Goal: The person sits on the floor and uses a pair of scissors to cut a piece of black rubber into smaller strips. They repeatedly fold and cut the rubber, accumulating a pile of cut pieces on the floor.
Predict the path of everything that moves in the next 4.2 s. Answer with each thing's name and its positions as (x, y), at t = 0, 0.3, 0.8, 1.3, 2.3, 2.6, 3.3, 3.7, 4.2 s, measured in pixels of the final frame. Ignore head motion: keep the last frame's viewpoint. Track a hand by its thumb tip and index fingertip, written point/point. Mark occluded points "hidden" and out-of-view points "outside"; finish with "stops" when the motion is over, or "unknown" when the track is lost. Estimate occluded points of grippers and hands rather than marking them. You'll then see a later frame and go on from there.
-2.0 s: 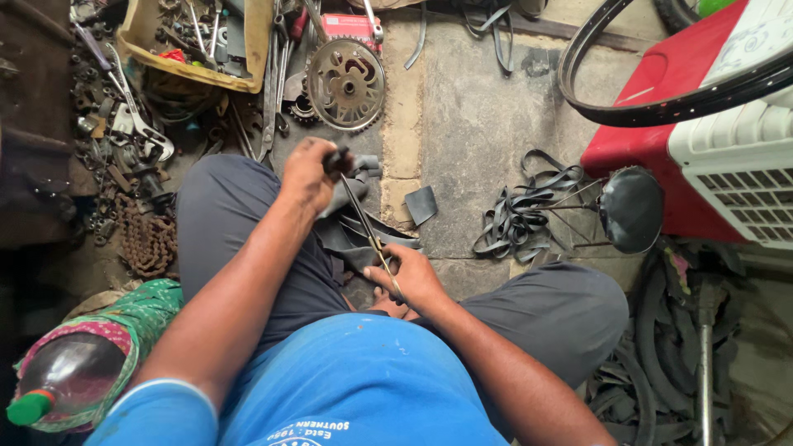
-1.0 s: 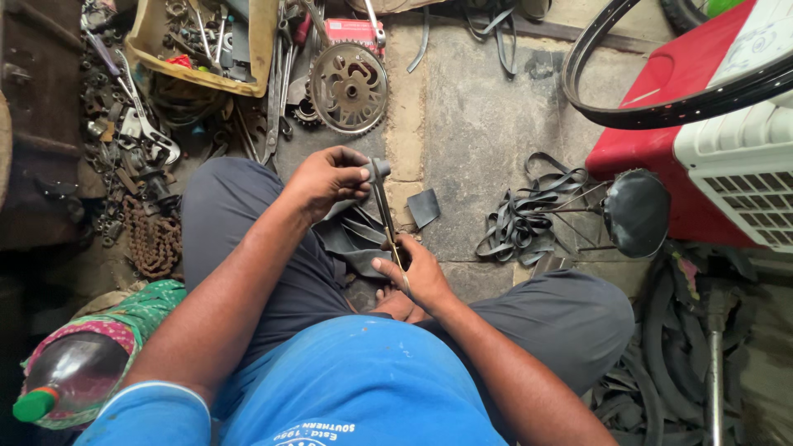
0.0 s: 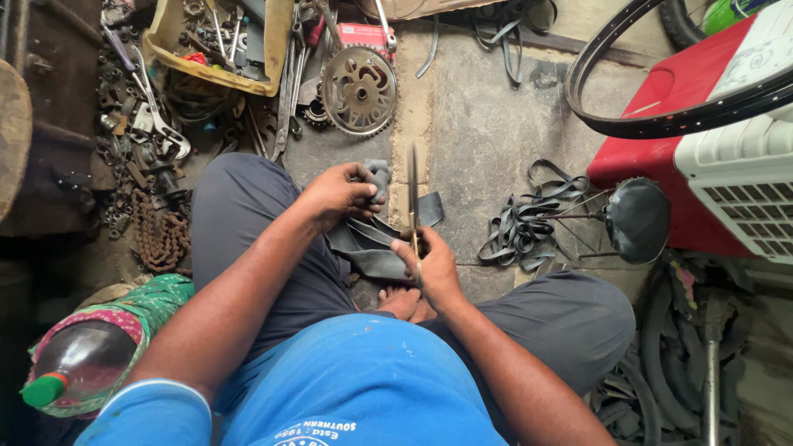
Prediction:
brass-handled scissors: (414, 223) (441, 217) (497, 220) (495, 222) (410, 229) stops
square black rubber piece: (430, 209) (430, 209) (430, 209) (425, 179) (386, 161) (393, 173) stops
left hand: (375, 187)/(375, 184) (364, 176)/(366, 165) (412, 201)/(420, 196) (433, 167)/(426, 156) (390, 169)/(390, 149) (396, 183)/(399, 167) (391, 169)/(392, 166) stops
right hand: (392, 245)/(402, 241) (418, 233)/(426, 235) (468, 232)/(474, 236) (466, 236)/(470, 236) (394, 268)/(403, 250) (397, 267)/(404, 254) stops

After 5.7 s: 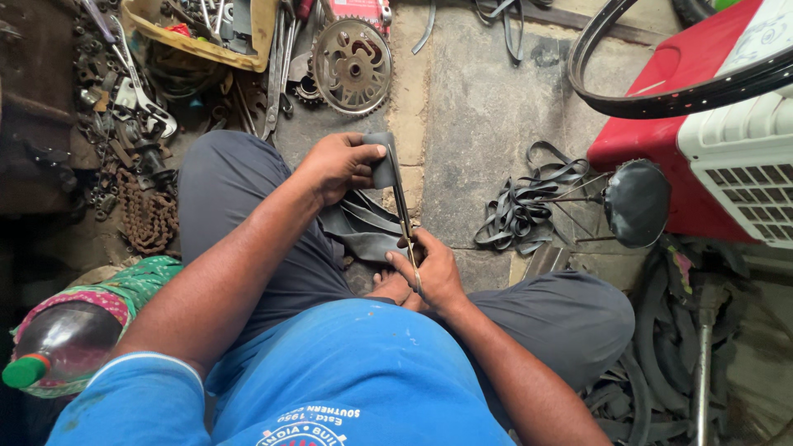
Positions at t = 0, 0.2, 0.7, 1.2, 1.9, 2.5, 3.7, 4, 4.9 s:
square black rubber piece: (382, 160) (383, 160) (391, 176) (390, 177) (383, 178) (388, 160) (388, 173) (389, 175) (381, 171)
left hand: (380, 150)/(383, 149) (383, 150)/(386, 148) (391, 170)/(394, 166) (387, 160)/(387, 159) (389, 161)/(388, 164) (382, 154)/(382, 144) (383, 163)/(380, 163) (383, 166)/(382, 166) (346, 128)/(340, 121)
right hand: (388, 257)/(403, 247) (390, 258)/(406, 249) (392, 251)/(407, 238) (390, 253)/(405, 242) (399, 243)/(412, 239) (383, 251)/(401, 232) (385, 253)/(398, 239) (385, 254)/(400, 242) (402, 246)/(413, 244)

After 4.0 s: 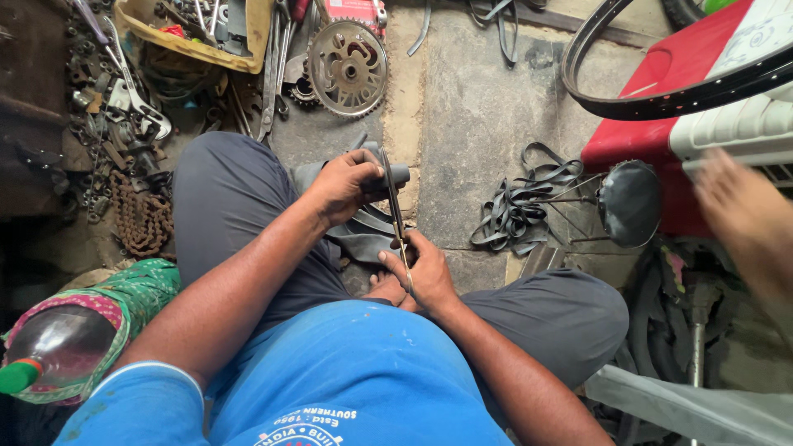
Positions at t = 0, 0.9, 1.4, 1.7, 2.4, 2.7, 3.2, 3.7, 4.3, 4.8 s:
brass-handled scissors: (398, 227) (414, 227) (427, 217) (428, 216) (461, 186) (445, 181) (440, 190) (417, 215) (399, 220) (398, 220)
square black rubber piece: (385, 177) (377, 173) (377, 173) (376, 158) (419, 208) (411, 229) (399, 210) (364, 145) (374, 151) (380, 158)
left hand: (379, 170)/(378, 169) (342, 131)/(336, 124) (361, 163)/(367, 144) (388, 181)/(386, 178) (406, 208)/(404, 202) (404, 233)/(411, 226) (397, 219)/(408, 200) (363, 149)/(361, 132) (380, 157)/(377, 139) (374, 146)/(375, 142)
right hand: (382, 257)/(396, 245) (398, 249)/(410, 246) (411, 240)/(421, 242) (412, 239)/(421, 241) (425, 216)/(434, 203) (421, 219)/(426, 204) (412, 225)/(421, 212) (398, 246)/(405, 234) (381, 253)/(397, 236) (381, 255)/(396, 238)

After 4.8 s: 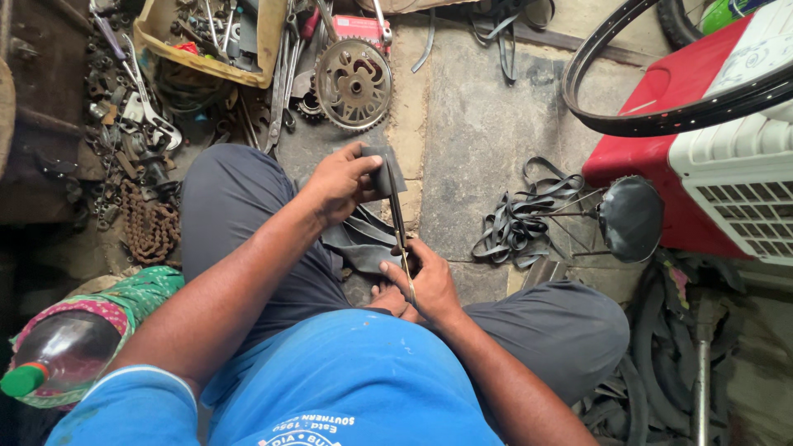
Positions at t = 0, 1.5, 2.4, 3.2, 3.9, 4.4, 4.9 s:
brass-handled scissors: (400, 232) (400, 233) (398, 235) (401, 236) (403, 238) (401, 240) (387, 242)
square black rubber piece: (383, 171) (386, 174) (383, 177) (390, 188) (393, 197) (394, 198) (365, 162)
left hand: (377, 159)/(379, 155) (381, 160)/(384, 160) (382, 166)/(384, 163) (385, 176)/(389, 172) (391, 186)/(391, 186) (389, 187)/(388, 188) (356, 149)/(354, 142)

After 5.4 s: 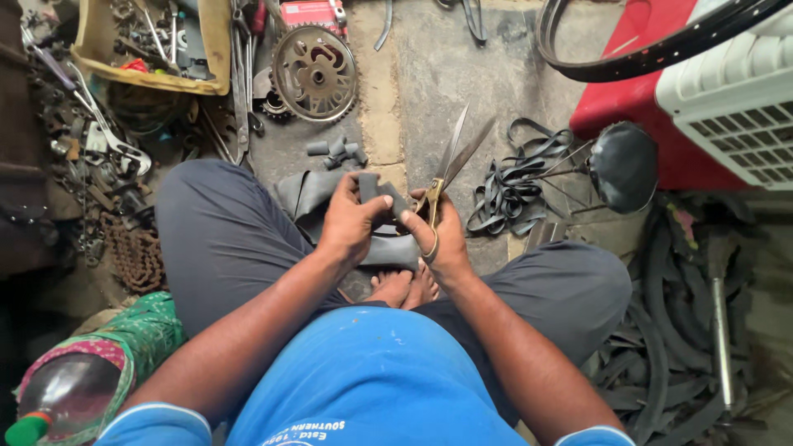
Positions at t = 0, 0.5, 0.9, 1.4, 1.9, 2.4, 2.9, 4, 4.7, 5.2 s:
brass-handled scissors: (439, 182) (439, 174) (438, 179) (386, 220) (387, 218) (387, 222) (397, 221) (422, 201) (381, 222) (385, 223)
square black rubber piece: (383, 198) (392, 221) (372, 185) (360, 162) (366, 169) (365, 172) (376, 167) (320, 151) (356, 156) (362, 174)
left hand: (390, 201)/(378, 179) (389, 208)/(393, 220) (375, 184)/(378, 184) (360, 161)/(358, 160) (364, 162)/(366, 158) (363, 164)/(363, 158) (378, 153)/(376, 148) (313, 133)/(323, 135) (345, 162)/(345, 154) (354, 162)/(354, 163)
right hand: (406, 215)/(415, 196) (412, 219)/(421, 195) (410, 215)/(420, 199) (373, 257)/(388, 234) (375, 256)/(389, 243) (374, 259)/(390, 246) (381, 253)/(398, 245) (403, 223)/(412, 222) (370, 260)/(386, 235) (373, 259)/(388, 239)

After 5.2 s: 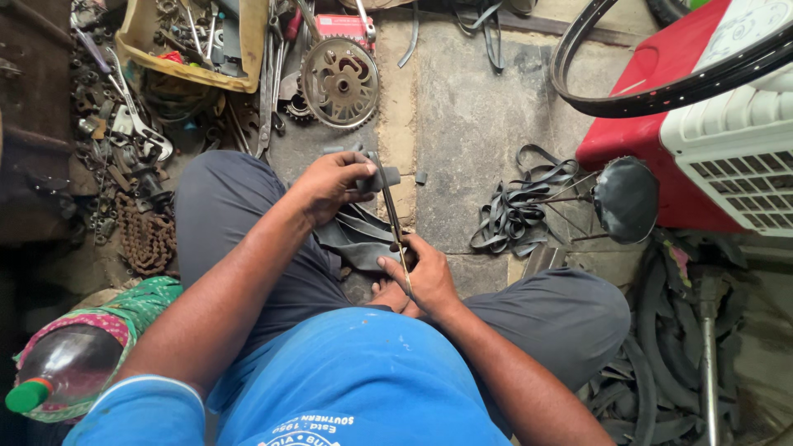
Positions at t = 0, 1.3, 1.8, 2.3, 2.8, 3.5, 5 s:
brass-handled scissors: (395, 229) (395, 230) (395, 228) (395, 233) (384, 245) (420, 228) (456, 260)
square black rubber piece: (378, 180) (380, 184) (382, 188) (380, 193) (336, 154) hidden hidden
large black rubber sheet: (357, 237) (357, 237) (357, 237) (357, 237) (357, 237) (362, 227) (372, 243)
left hand: (372, 168)/(372, 169) (375, 173)/(375, 172) (379, 178)/(374, 178) (381, 183)/(377, 182) (336, 138)/(327, 135) (345, 202)/(336, 175) (387, 256)/(386, 240)
right hand: (381, 262)/(396, 245) (382, 267)/(399, 258) (380, 261)/(395, 250) (382, 262)/(398, 257) (383, 278)/(397, 262) (412, 252)/(430, 243) (439, 292)/(468, 284)

